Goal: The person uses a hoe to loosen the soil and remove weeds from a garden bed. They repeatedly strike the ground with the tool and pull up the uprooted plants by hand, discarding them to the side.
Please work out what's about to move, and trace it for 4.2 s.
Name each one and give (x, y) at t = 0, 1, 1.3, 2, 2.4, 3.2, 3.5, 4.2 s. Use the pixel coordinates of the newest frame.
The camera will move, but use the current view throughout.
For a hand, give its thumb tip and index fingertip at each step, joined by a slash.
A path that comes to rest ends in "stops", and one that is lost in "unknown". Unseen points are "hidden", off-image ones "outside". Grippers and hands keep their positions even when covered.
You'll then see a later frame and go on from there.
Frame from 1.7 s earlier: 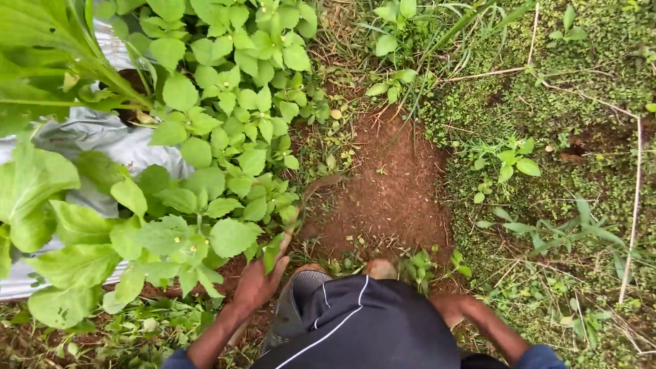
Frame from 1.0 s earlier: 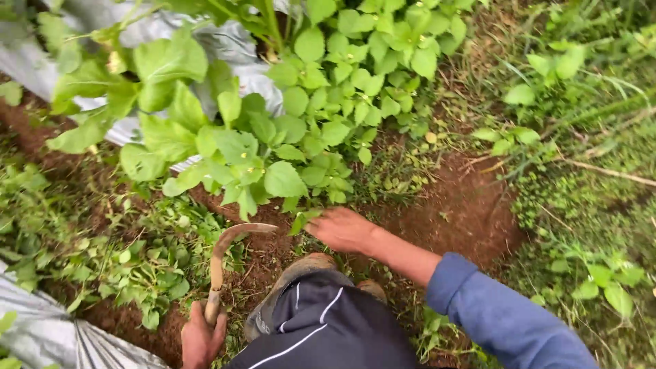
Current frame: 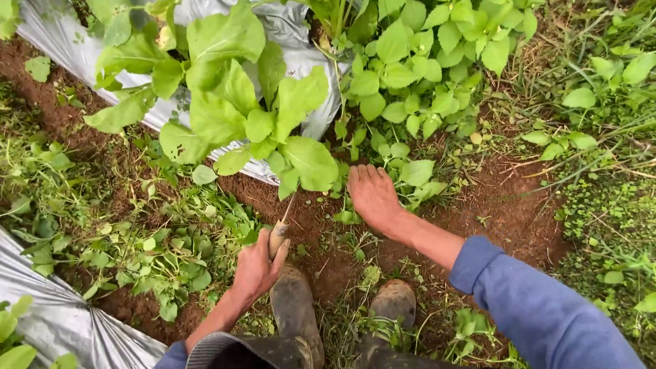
curved sickle with wooden handle: (284, 218) (280, 223) (326, 183) (323, 183) (308, 195) (312, 202) (304, 204) (298, 203)
bunch of leafy green weeds: (410, 174) (437, 161) (458, 170) (426, 194) (449, 207) stops
left hand: (286, 248)/(277, 246) (292, 251)/(287, 259) (327, 217)/(317, 223) (328, 221)/(320, 225) (317, 226)/(312, 233) (318, 233)/(313, 234) (315, 230)/(309, 235) (311, 230)/(305, 235)
right hand: (354, 184)/(354, 176) (388, 152)/(364, 141) (391, 154)/(389, 165) (374, 212)/(379, 213) (342, 197)/(375, 176) (366, 219)/(370, 213) (376, 197)/(374, 202) (375, 195)/(375, 190)

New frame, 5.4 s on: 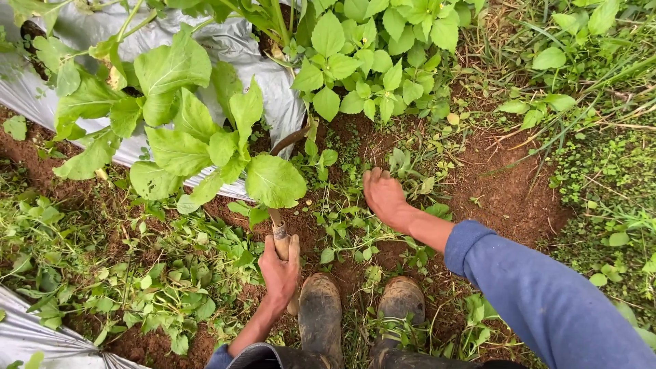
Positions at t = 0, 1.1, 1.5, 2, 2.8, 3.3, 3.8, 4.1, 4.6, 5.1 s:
curved sickle with wooden handle: (277, 217) (237, 214) (254, 218) (284, 217) (288, 222) (306, 221) (296, 226) (317, 221) (324, 189) (338, 214)
bunch of leafy green weeds: (420, 205) (420, 205) (420, 205) (420, 205) (420, 205) (420, 205) (437, 221) (436, 215) (437, 226) (438, 250)
left hand: (296, 241)/(291, 247) (262, 235)/(258, 244) (271, 243)/(267, 250) (288, 244)/(282, 251) (294, 251)/(287, 260) (305, 251)/(302, 258) (296, 258)/(294, 266) (320, 251)/(307, 255) (327, 228)/(317, 233) (328, 248)/(316, 245)
right hand: (371, 184)/(370, 178) (299, 183)/(307, 184) (304, 207)/(322, 214) (371, 262)/(385, 274) (373, 259)/(382, 264) (374, 254)/(387, 267) (374, 238)/(371, 234) (386, 228)/(392, 200) (399, 238)/(399, 235) (392, 285)/(390, 261)

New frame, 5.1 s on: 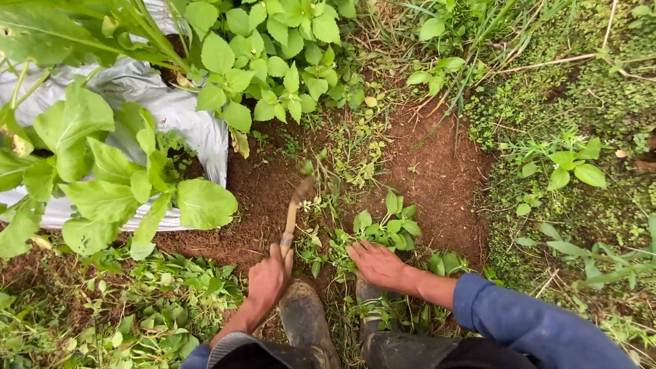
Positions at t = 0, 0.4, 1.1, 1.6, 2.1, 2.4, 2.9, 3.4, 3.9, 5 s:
curved sickle with wooden handle: (291, 220) (283, 218) (270, 201) (282, 191) (311, 225) (271, 208) (280, 244) (282, 259) (292, 254) (284, 228)
left hand: (290, 255)/(278, 256) (284, 252)/(274, 255) (279, 239)/(270, 244) (288, 226)/(277, 231) (307, 250)/(298, 254) (280, 243)/(268, 246) (281, 275)/(270, 266) (277, 290)/(266, 286) (276, 283)/(277, 275) (286, 262)/(275, 260)

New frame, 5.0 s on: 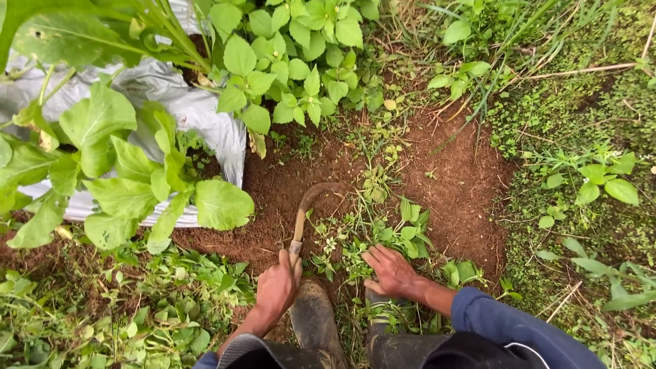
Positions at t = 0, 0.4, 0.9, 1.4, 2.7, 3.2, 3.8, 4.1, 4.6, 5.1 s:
curved sickle with wooden handle: (298, 231) (270, 201) (283, 208) (316, 218) (312, 221) (263, 249) (278, 267) (303, 245) (249, 296) (313, 247)
bunch of leafy green weeds: (398, 234) (398, 234) (398, 234) (398, 234) (398, 234) (392, 238) (411, 222) (424, 227) (419, 228) (421, 247)
left hand: (299, 265)/(288, 261) (277, 237)/(271, 238) (291, 244)/(286, 249) (313, 256)/(303, 253) (302, 257)/(295, 256) (262, 285)/(253, 287) (275, 301)/(264, 300) (295, 275)/(284, 274) (241, 326)/(232, 325) (300, 278)/(292, 271)
right hand: (365, 284)/(363, 256) (366, 285)/(364, 257) (364, 287)/(363, 258) (365, 289)/(365, 261) (365, 286)/(364, 261) (338, 289)/(328, 252) (386, 231)/(379, 212) (412, 220)/(418, 199) (371, 219)/(379, 197) (364, 272)/(364, 252)

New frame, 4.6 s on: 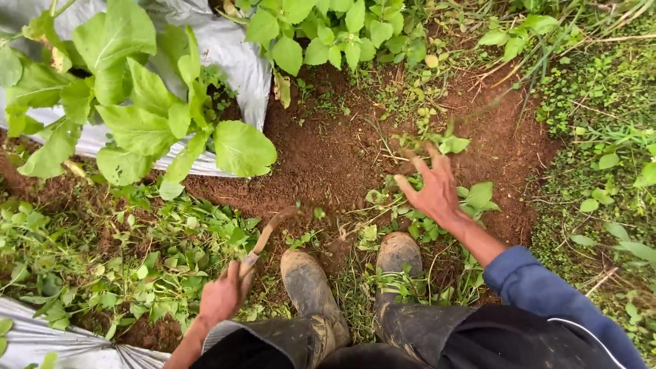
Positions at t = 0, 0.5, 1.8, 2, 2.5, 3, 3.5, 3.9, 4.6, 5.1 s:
curved sickle with wooden handle: (259, 244) (329, 200) (373, 151) (358, 172) (352, 167) (356, 158) (366, 140) (350, 103) (365, 88) (372, 80)
bunch of leafy green weeds: (446, 190) (445, 210) (442, 204) (443, 204) (449, 211) stops
left hand: (251, 272)/(241, 270) (314, 230)/(306, 223) (357, 188)/(347, 185) (345, 207)/(335, 202) (335, 200)/(325, 196) (345, 188)/(332, 187) (362, 176)/(353, 178) (359, 139)/(352, 143) (369, 126)/(365, 131) (376, 120)/(369, 124)
right hand: (396, 175)/(406, 153) (382, 230)/(383, 211) (424, 156)/(418, 172) (420, 170)/(418, 184) (386, 228)/(395, 222) (389, 227)/(393, 217) stops

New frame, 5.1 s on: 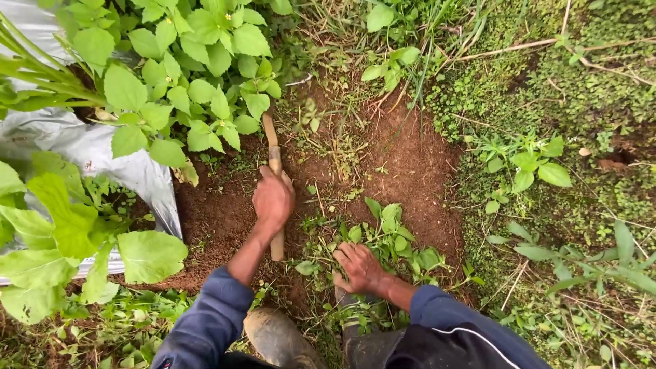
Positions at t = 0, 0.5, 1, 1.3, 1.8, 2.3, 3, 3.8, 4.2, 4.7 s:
curved sickle with wooden handle: (273, 141) (286, 161) (319, 187) (273, 166) (284, 176) (323, 199) (279, 168) (280, 176) (283, 185) (271, 191)
left hand: (287, 178)/(284, 181) (297, 191)/(294, 194) (310, 214)/(306, 213) (287, 199)/(283, 200) (288, 213)/(282, 211) (313, 230)/(308, 228) (294, 209)/(288, 208) (290, 223)/(287, 222) (284, 230)/(278, 226) (280, 238)/(281, 241)

